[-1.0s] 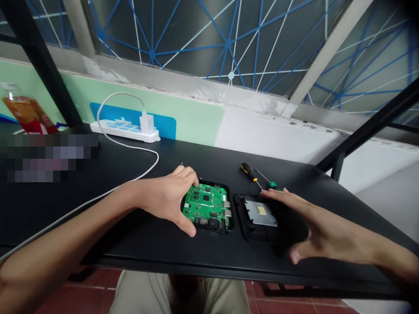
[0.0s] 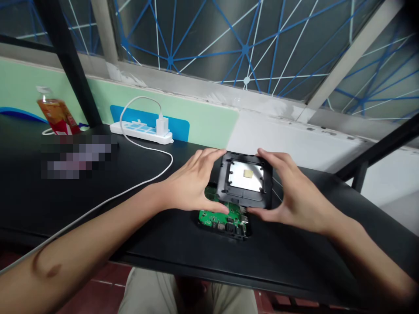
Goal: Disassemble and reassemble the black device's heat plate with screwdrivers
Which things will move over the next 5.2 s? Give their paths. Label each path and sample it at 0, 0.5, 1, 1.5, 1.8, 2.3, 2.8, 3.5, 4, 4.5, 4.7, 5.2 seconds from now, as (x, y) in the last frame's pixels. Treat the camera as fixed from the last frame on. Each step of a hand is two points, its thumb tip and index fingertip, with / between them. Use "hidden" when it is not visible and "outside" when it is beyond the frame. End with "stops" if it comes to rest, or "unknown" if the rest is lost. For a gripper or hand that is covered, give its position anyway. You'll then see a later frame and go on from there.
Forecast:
black cover with metal heat plate and label: (246, 180) (236, 185) (235, 183) (233, 181) (233, 181) (234, 183) (242, 189) (239, 189) (238, 187) (236, 189) (233, 192) (228, 201)
left hand: (227, 212)/(227, 152) (224, 212)/(242, 156) (224, 203)/(242, 156) (223, 202)/(239, 158) (222, 202)/(238, 158) (222, 203)/(239, 160) (228, 208)/(255, 174) (246, 231)/(252, 148) (253, 238)/(242, 147) (230, 215)/(231, 145) (222, 218)/(230, 153) (215, 226)/(229, 171)
right hand: (249, 208)/(258, 150) (234, 210)/(258, 153) (234, 210)/(258, 153) (233, 207)/(257, 151) (233, 207)/(259, 152) (233, 209)/(262, 153) (231, 209)/(257, 158) (229, 236)/(260, 152) (233, 228)/(261, 150) (238, 221)/(255, 153) (238, 224)/(250, 157) (237, 226)/(238, 165)

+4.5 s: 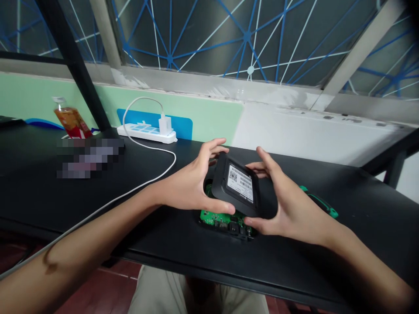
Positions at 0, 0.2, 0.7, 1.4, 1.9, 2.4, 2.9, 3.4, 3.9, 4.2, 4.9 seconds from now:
black cover with metal heat plate and label: (237, 186) (234, 190) (230, 199) (228, 204) (228, 204) (227, 205) (229, 205) (229, 206) (233, 209) stops
yellow and black screwdriver: (274, 175) (274, 175) (274, 175) (274, 175) (274, 175) (274, 175) (274, 175) (274, 175) (273, 174) (271, 172) (295, 151)
left hand: (231, 214)/(230, 139) (224, 217)/(231, 148) (217, 225)/(231, 168) (216, 235)/(229, 174) (216, 235)/(228, 174) (216, 238)/(230, 176) (217, 235)/(225, 173) (220, 235)/(223, 177) (219, 236)/(226, 177) (221, 239)/(230, 180) (198, 145)/(200, 148)
right hand: (243, 221)/(259, 147) (242, 223)/(253, 152) (241, 226)/(242, 161) (242, 236)/(239, 165) (243, 235)/(239, 165) (244, 240)/(239, 166) (243, 245)/(237, 167) (242, 245)/(234, 170) (274, 164)/(274, 158) (265, 172)/(269, 168) (294, 152)/(313, 135)

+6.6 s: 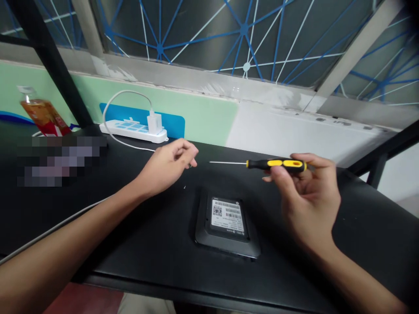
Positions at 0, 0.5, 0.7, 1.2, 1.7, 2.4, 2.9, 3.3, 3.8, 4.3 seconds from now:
black cover with metal heat plate and label: (227, 222) (224, 241) (228, 252) (226, 248) (224, 230) (223, 223) stops
yellow and black screwdriver: (270, 164) (283, 161) (275, 163) (259, 172) (281, 168) (287, 170) (292, 169) (290, 171) (288, 172) (297, 171)
small silver screw: (185, 188) (185, 188) (185, 188) (216, 188) (233, 196) (240, 202) (244, 201) (244, 201) hidden hidden
left hand: (198, 153)/(198, 159) (190, 286)/(218, 210) (200, 313)/(225, 229) (208, 307)/(221, 215) (205, 273)/(218, 204) (207, 264)/(218, 198) (220, 263)/(222, 198) (225, 261)/(230, 201) (232, 263)/(237, 203) (234, 242)/(237, 202)
right hand: (269, 169)/(290, 160) (286, 158)/(301, 152) (276, 161)/(290, 155) (260, 171)/(268, 159) (284, 158)/(289, 151) (288, 158)/(297, 148) (294, 155)/(304, 147) (288, 159)/(304, 149) (285, 161)/(298, 149) (297, 156)/(308, 147)

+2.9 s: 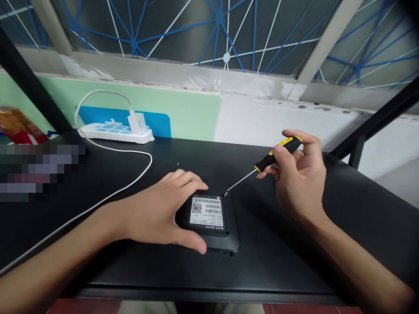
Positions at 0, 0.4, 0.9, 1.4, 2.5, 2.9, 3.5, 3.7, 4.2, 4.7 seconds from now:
yellow and black screwdriver: (272, 158) (269, 159) (265, 160) (274, 159) (222, 160) (214, 161) (235, 153) (247, 155) (242, 170) (239, 176)
small silver screw: (177, 164) (177, 164) (177, 164) (177, 164) (177, 164) (177, 164) (192, 163) (215, 181) (232, 226) (232, 236)
left hand: (206, 258)/(209, 193) (211, 255)/(216, 195) (218, 256)/(223, 197) (220, 235)/(223, 195) (163, 121)/(174, 144) (168, 125)/(178, 150) (171, 131)/(181, 153) (176, 138)/(184, 158) (188, 155)/(192, 171) (188, 155)/(192, 170)
right hand: (273, 144)/(283, 134) (267, 148)/(281, 136) (264, 150)/(276, 137) (274, 144)/(285, 134) (220, 161)/(235, 156) (213, 163)/(228, 158) (238, 149)/(248, 144) (253, 141)/(253, 139) (241, 154)/(233, 149) (236, 160)/(228, 153)

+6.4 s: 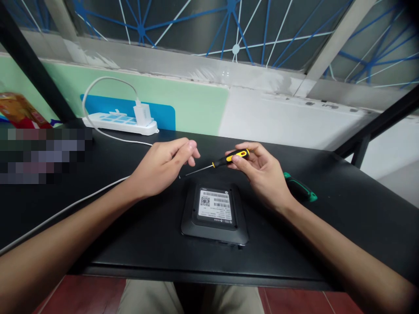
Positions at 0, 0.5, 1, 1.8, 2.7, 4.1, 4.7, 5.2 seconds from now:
black cover with metal heat plate and label: (215, 211) (215, 211) (215, 211) (215, 211) (215, 211) (223, 205) stops
yellow and black screwdriver: (227, 160) (229, 158) (234, 165) (236, 166) (270, 149) (275, 151) (270, 150) (270, 150)
small silver screw: (180, 177) (184, 179) (196, 209) (199, 210) hidden hidden hidden hidden
left hand: (196, 141)/(196, 160) (196, 141)/(197, 159) (194, 139)/(195, 158) (204, 156)/(203, 167) (196, 254)/(215, 182) (213, 240)/(223, 180) (214, 239)/(222, 180) (214, 239)/(218, 177)
right hand: (231, 156)/(236, 149) (234, 153)/(237, 146) (241, 147)/(236, 141) (242, 151)/(238, 141) (278, 128)/(276, 118) (275, 130)/(279, 121) (276, 131)/(277, 120) (270, 133)/(276, 123)

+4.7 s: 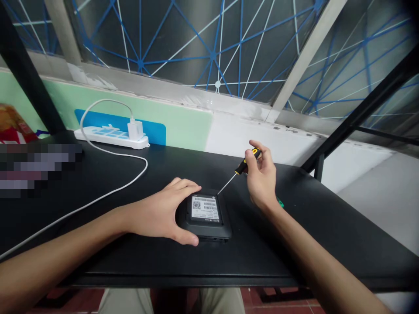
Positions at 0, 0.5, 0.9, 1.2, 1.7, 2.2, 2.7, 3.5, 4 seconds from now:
black cover with metal heat plate and label: (205, 212) (205, 212) (203, 208) (200, 201) stops
left hand: (195, 244)/(205, 190) (196, 244)/(202, 188) (194, 237)/(199, 184) (192, 228)/(195, 180) (192, 225)/(194, 178) stops
right hand: (246, 150)/(248, 141) (243, 151)/(248, 143) (242, 153)/(250, 141) (245, 151)/(254, 142) (235, 156)/(242, 143) (245, 154)/(243, 144) stops

